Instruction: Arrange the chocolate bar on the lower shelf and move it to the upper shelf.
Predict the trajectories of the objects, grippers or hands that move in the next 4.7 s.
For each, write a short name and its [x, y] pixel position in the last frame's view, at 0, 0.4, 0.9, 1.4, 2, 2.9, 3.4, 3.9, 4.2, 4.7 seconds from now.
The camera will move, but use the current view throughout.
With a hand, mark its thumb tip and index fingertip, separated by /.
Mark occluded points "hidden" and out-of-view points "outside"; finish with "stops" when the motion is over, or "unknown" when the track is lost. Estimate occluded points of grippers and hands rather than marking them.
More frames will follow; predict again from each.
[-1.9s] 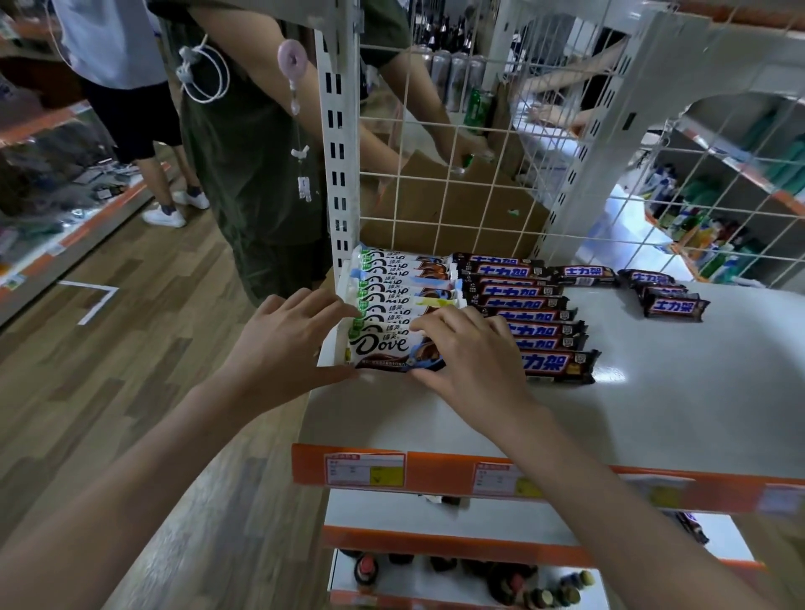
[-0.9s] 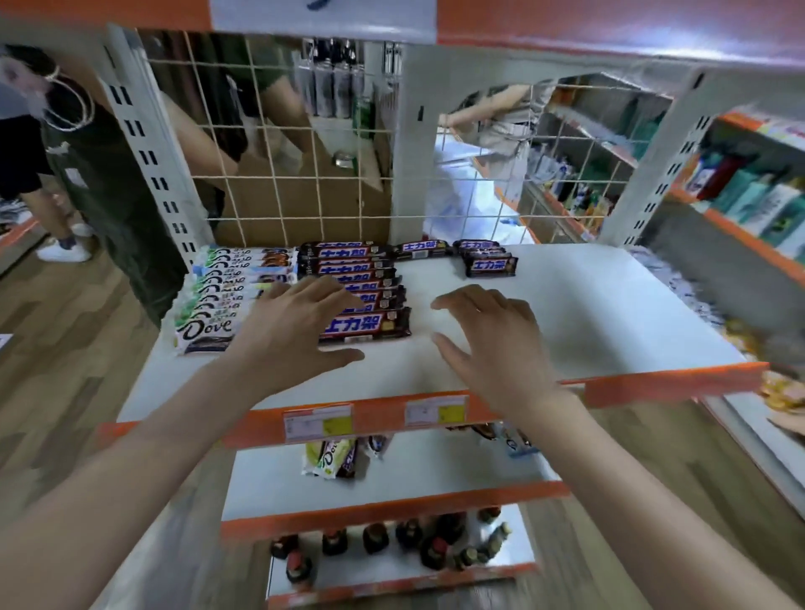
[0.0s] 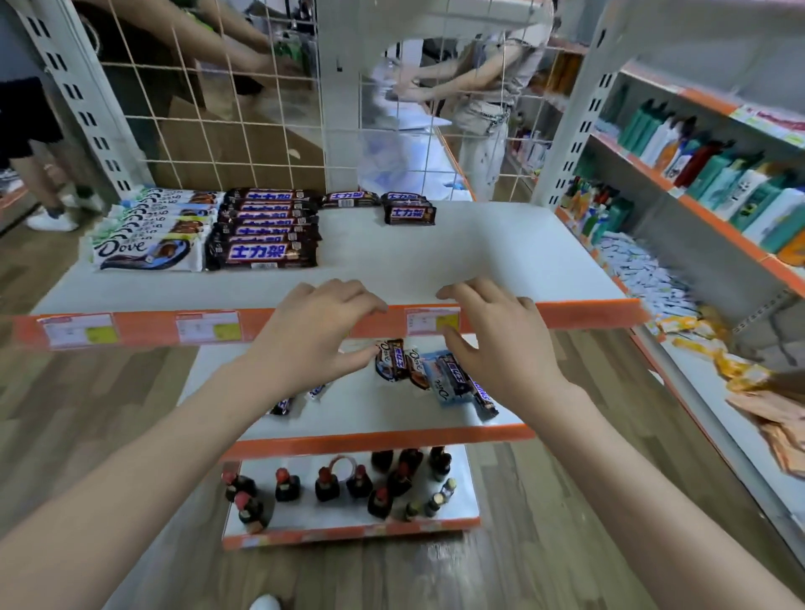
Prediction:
white and blue Dove chocolate bar: [385, 361] [385, 361] [385, 361] [385, 361] [385, 361] [385, 361] [380, 391] [389, 404] [385, 404] [378, 401]
white and orange Dove chocolate bar: [416, 369] [416, 369] [416, 369] [416, 369] [416, 369] [416, 369] [413, 378] [408, 384] stops
small brown Snickers bar: [398, 358] [398, 358] [398, 358] [398, 358] [398, 358] [398, 358] [398, 358] [380, 374] stops
left hand: [379, 348]/[384, 310] [409, 416]/[409, 379] [414, 444]/[412, 406] [403, 435]/[403, 408] [394, 437]/[394, 415] [396, 395]/[394, 374] [409, 410]/[404, 391] [392, 408]/[393, 385] [382, 411]/[384, 387] [378, 415]/[372, 394]
right hand: [446, 324]/[441, 293] [461, 402]/[454, 379] [463, 446]/[453, 420] [445, 448]/[434, 428] [437, 443]/[428, 421] [412, 405]/[415, 378] [414, 395]/[416, 386] [421, 401]/[424, 384] [416, 390]/[420, 382] [416, 389]/[419, 371]

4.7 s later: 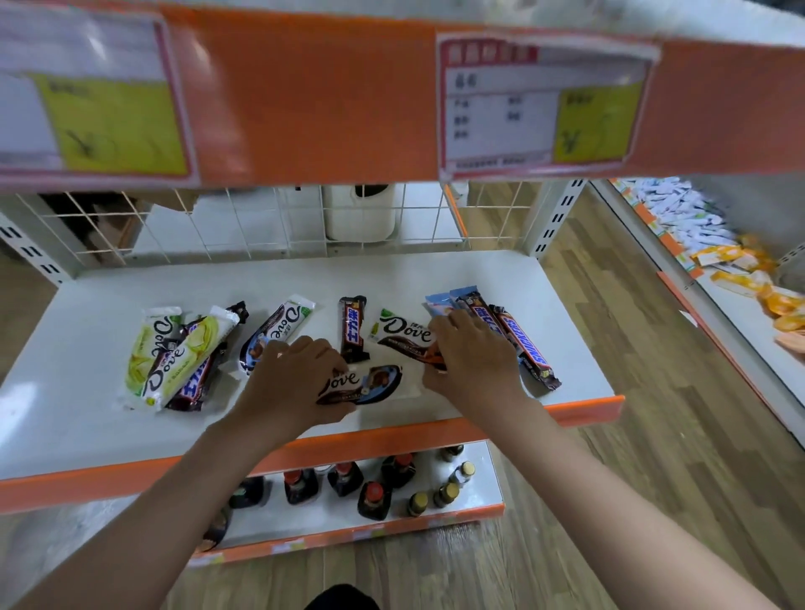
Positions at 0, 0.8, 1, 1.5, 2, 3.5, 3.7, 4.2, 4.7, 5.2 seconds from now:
white and blue Dove chocolate bar: [360, 384] [375, 476] [399, 585] hidden hidden outside outside outside outside outside
white and orange Dove chocolate bar: [411, 338] [455, 418] [488, 478] hidden hidden outside outside outside outside outside
left hand: [361, 403]/[349, 366] [385, 498]/[348, 429] outside/[335, 499] unknown
right hand: [428, 355]/[432, 322] [534, 492]/[522, 414] [591, 574]/[573, 466] unknown

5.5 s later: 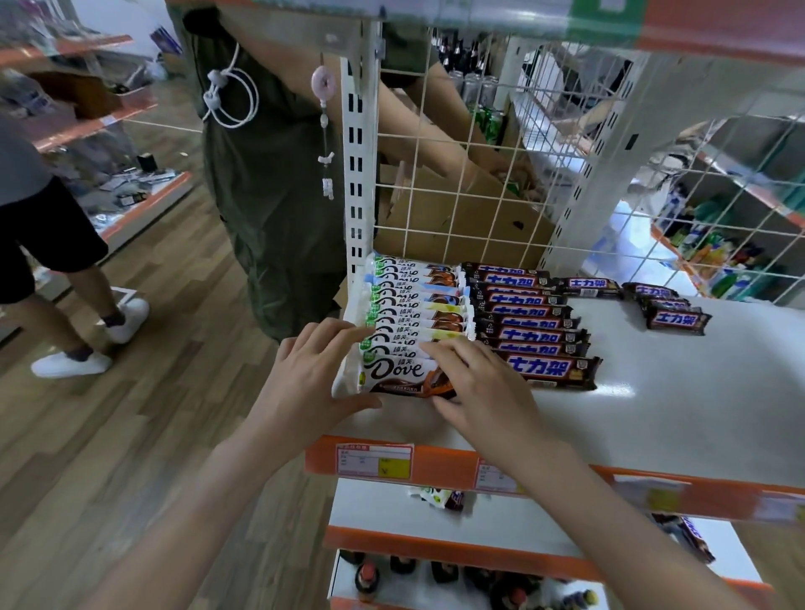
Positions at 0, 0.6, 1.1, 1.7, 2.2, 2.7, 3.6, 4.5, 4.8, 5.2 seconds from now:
left hand: [384, 401]/[372, 332] [381, 398]/[377, 337] [446, 408]/[442, 351] [645, 478]/[646, 417] [759, 567]/[767, 510] outside outside/[741, 608] [620, 559]/[613, 535] [597, 536]/[594, 519] [585, 517]/[587, 504]
right hand: [434, 399]/[423, 351] [437, 403]/[428, 361] [509, 411]/[512, 371] [754, 486]/[752, 441] outside outside outside [687, 586]/[673, 553] [649, 552]/[641, 526] [642, 535]/[635, 512]

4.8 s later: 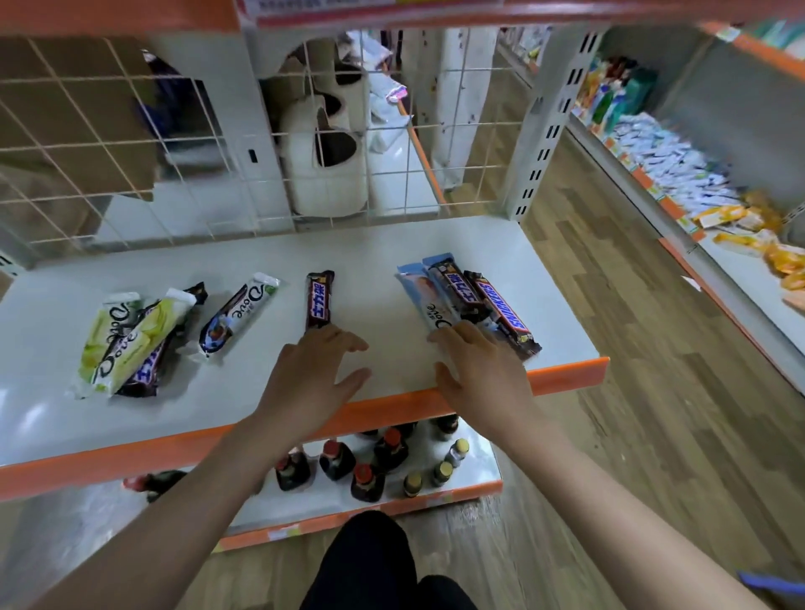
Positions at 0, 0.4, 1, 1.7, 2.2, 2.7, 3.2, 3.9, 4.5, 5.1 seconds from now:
small brown Snickers bar: [320, 301] [320, 301] [325, 302] [358, 336] [349, 337] [369, 327] [362, 249] hidden outside outside
small brown Snickers bar: [460, 289] [460, 289] [451, 295] [395, 358] [398, 375] [443, 386] [637, 379] hidden outside outside
left hand: [368, 365]/[368, 345] [358, 347]/[362, 329] [349, 338]/[346, 325] [356, 347]/[341, 326] [341, 348]/[336, 324] [347, 353]/[349, 302] [316, 385]/[307, 192] unknown
right hand: [439, 363]/[430, 333] [439, 346]/[430, 320] [443, 336]/[441, 316] [416, 349]/[391, 319] [419, 374]/[419, 354] [490, 416]/[490, 361] [723, 398]/[773, 249] unknown

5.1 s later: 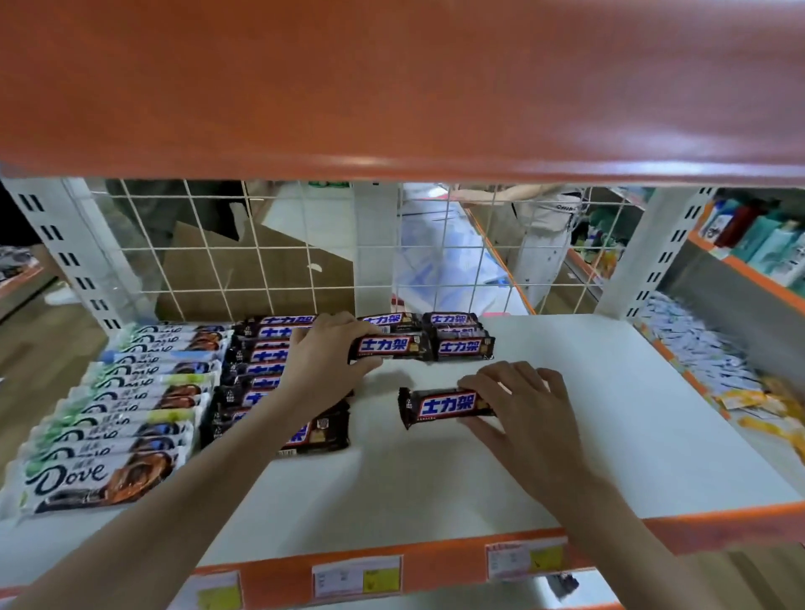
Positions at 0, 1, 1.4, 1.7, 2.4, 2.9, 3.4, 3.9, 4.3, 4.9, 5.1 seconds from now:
small brown Snickers bar: [387, 346] [387, 334] [387, 336] [386, 333] [386, 334] [377, 331] [384, 334] stops
small brown Snickers bar: [445, 404] [434, 391] [417, 376] [412, 374] [402, 352] [384, 343] [384, 349] stops
left hand: [382, 350]/[383, 323] [378, 340]/[379, 312] [377, 342]/[377, 318] [376, 339]/[374, 315] [362, 327]/[360, 307] [350, 333]/[350, 308] [362, 345]/[359, 316] [381, 345]/[377, 319] [453, 386]/[452, 356] [549, 598]/[548, 538] outside
right hand: [464, 419]/[468, 388] [454, 406]/[457, 373] [434, 390]/[437, 358] [428, 385]/[430, 358] [411, 359]/[415, 332] [387, 350]/[394, 320] [385, 357]/[398, 327] [425, 344]/[426, 324] [502, 385]/[495, 351] [605, 583]/[577, 515] outside

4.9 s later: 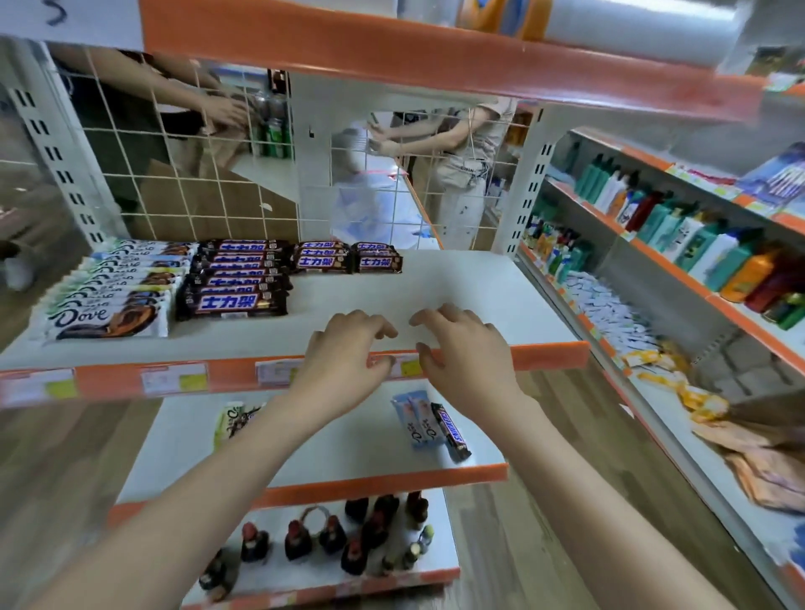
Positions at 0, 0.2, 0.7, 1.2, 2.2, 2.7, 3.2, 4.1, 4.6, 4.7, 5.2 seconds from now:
yellow Dove chocolate bar: hidden [247, 435] [247, 435] [247, 435] [247, 435] [247, 435] [250, 427] [274, 438] [279, 438] [283, 438] [302, 442]
white and blue Dove chocolate bar: hidden hidden hidden [296, 420] [296, 420] [296, 420] [294, 418] [322, 439] [330, 452] [328, 459] [339, 478]
left hand: [391, 353]/[397, 328] [388, 393]/[390, 365] [340, 501]/[340, 467] [316, 542]/[319, 515] [297, 489]/[296, 472] [269, 467]/[269, 452] [257, 441]/[252, 432] [276, 450]/[262, 441] [280, 452]/[270, 432] [282, 457]/[273, 435] [299, 460]/[292, 438]
right hand: [420, 341]/[412, 312] [416, 383]/[405, 352] [368, 487]/[359, 455] [348, 528]/[339, 503] [315, 492]/[298, 469] [293, 469]/[282, 457] [276, 456]/[273, 434] [318, 448]/[329, 434] [339, 466]/[339, 448] [341, 475]/[339, 454] [358, 499]/[348, 465]

